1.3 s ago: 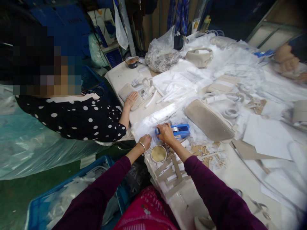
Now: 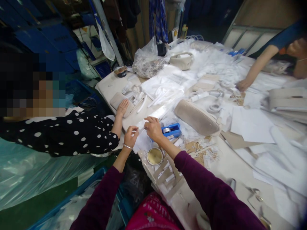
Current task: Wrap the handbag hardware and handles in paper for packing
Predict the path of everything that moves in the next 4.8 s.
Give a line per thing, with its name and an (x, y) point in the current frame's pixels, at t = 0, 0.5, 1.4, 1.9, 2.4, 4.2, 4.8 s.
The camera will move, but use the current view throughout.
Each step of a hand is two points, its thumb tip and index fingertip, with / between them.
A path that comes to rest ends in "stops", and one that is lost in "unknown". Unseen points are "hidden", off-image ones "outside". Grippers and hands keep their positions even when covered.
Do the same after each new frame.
beige handbag with hanging tag: (257, 203) (257, 203) outside outside outside outside hidden
small white tissue paper sheet: (141, 131) (205, 165) (267, 226) (281, 220) hidden (185, 226) outside
left hand: (138, 131)/(139, 130) (208, 159)/(207, 159) (266, 211)/(269, 206) (285, 207)/(283, 201) unknown
right hand: (146, 128)/(144, 128) (209, 171)/(205, 167) outside/(296, 220) (300, 206)/(287, 197) outside outside unknown

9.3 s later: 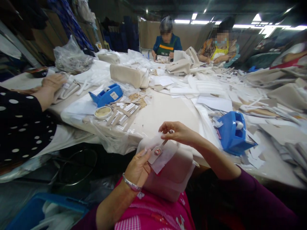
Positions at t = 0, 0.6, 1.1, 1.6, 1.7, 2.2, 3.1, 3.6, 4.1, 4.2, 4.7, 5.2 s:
beige handbag with hanging tag: (170, 174) (172, 174) (170, 176) (166, 174) (165, 175) (161, 174) (167, 167) (166, 168) (166, 169) stops
small white tissue paper sheet: (161, 152) (161, 152) (159, 151) (153, 148) (152, 147) (149, 144) (150, 137) (148, 139) (149, 139) (149, 139) (153, 138) (150, 141)
left hand: (153, 151)/(157, 144) (153, 150)/(157, 145) (155, 150)/(157, 143) (153, 149)/(155, 142) (152, 149)/(154, 142) (142, 145)/(153, 141) (152, 141)/(151, 137) (149, 139)/(148, 136) (145, 144)/(147, 140) (145, 144)/(147, 141) (145, 144)/(148, 142) (145, 148)/(152, 146)
right hand: (161, 138)/(160, 134) (165, 140)/(161, 132) (167, 140)/(163, 129) (162, 145)/(165, 144) (160, 143)/(163, 142) (158, 139)/(164, 139) (155, 143)/(159, 136) (156, 139)/(159, 134) (160, 136)/(160, 136) (160, 136)/(160, 137) (167, 135)/(155, 130) (157, 143)/(155, 142)

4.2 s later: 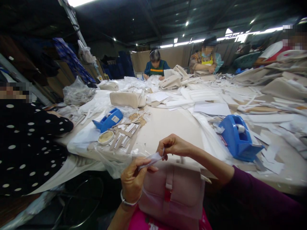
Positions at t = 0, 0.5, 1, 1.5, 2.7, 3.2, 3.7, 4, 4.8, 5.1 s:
beige handbag with hanging tag: (172, 193) (172, 194) (173, 195) (171, 196) (179, 202) (177, 203) (173, 201) stops
small white tissue paper sheet: (151, 160) (154, 159) (152, 163) (150, 176) (161, 175) (163, 168) (157, 171) (156, 171) (158, 168) (158, 167)
left hand: (147, 167)/(149, 163) (147, 166)/(151, 164) (148, 170)/(154, 167) (147, 172)/(151, 161) (172, 177)/(172, 166) (171, 174)/(169, 166) (167, 170)/(163, 165) (165, 166)/(163, 165) (164, 163)/(161, 160) (164, 163)/(159, 160)
right hand: (160, 156)/(162, 156) (165, 155)/(155, 150) (159, 164)/(157, 162) (161, 169)/(159, 170) (163, 207)/(154, 191) (173, 158)/(166, 146) (166, 165)/(163, 166) (164, 162)/(161, 165) (164, 163)/(160, 164) (162, 164)/(159, 163)

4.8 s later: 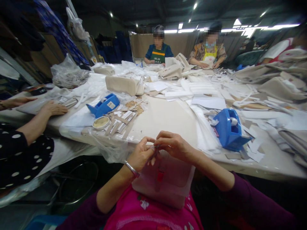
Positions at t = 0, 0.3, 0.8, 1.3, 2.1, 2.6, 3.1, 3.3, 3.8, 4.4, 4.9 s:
beige handbag with hanging tag: (164, 178) (164, 178) (164, 178) (164, 179) (169, 174) (176, 167) (175, 166) (175, 166) (168, 175) (164, 177) (165, 181)
small white tissue paper sheet: (153, 151) (153, 151) (155, 150) (155, 149) (161, 145) (159, 145) (160, 143) (162, 143) (153, 147) (157, 148) (160, 150)
left hand: (160, 146)/(156, 145) (159, 146)/(155, 144) (159, 147)/(156, 149) (160, 147)/(157, 149) (163, 146)/(160, 149) (163, 144)/(161, 146) (162, 145)/(160, 144) (163, 144)/(160, 142) (159, 145)/(157, 139) (155, 149)/(158, 147) (161, 152)/(160, 151)
right hand: (159, 147)/(156, 148) (158, 147)/(154, 147) (161, 145)/(161, 147) (163, 150)/(161, 151) (209, 127)/(203, 125) (245, 127)/(245, 127) (253, 132)/(254, 130) (248, 141)/(250, 142) (185, 150)/(186, 155) (158, 150)/(158, 154) (162, 153)/(166, 139)

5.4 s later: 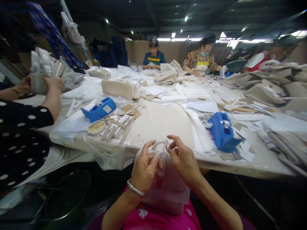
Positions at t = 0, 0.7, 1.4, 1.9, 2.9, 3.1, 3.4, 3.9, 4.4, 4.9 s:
beige handbag with hanging tag: (164, 185) (163, 184) (165, 184) (165, 186) (177, 173) (179, 173) (177, 171) (169, 178) (169, 180) (167, 179)
small white tissue paper sheet: (158, 157) (156, 157) (160, 152) (156, 163) (161, 157) (163, 156) (162, 153) (159, 151) (159, 151) (159, 154)
left hand: (161, 155)/(156, 142) (161, 153)/(159, 153) (165, 154)/(161, 147) (161, 157)/(160, 158) (167, 155)/(164, 157) (169, 154)/(164, 155) (167, 152)/(161, 149) (163, 149)/(158, 150) (159, 154)/(155, 138) (158, 155)/(160, 151)
right hand: (170, 150)/(167, 138) (162, 152)/(161, 156) (163, 150)/(161, 160) (164, 147)/(159, 151) (251, 128)/(246, 131) (238, 131)/(237, 129) (243, 133)/(244, 132) (228, 151)/(230, 154) (162, 151)/(165, 155) (163, 155)/(161, 156)

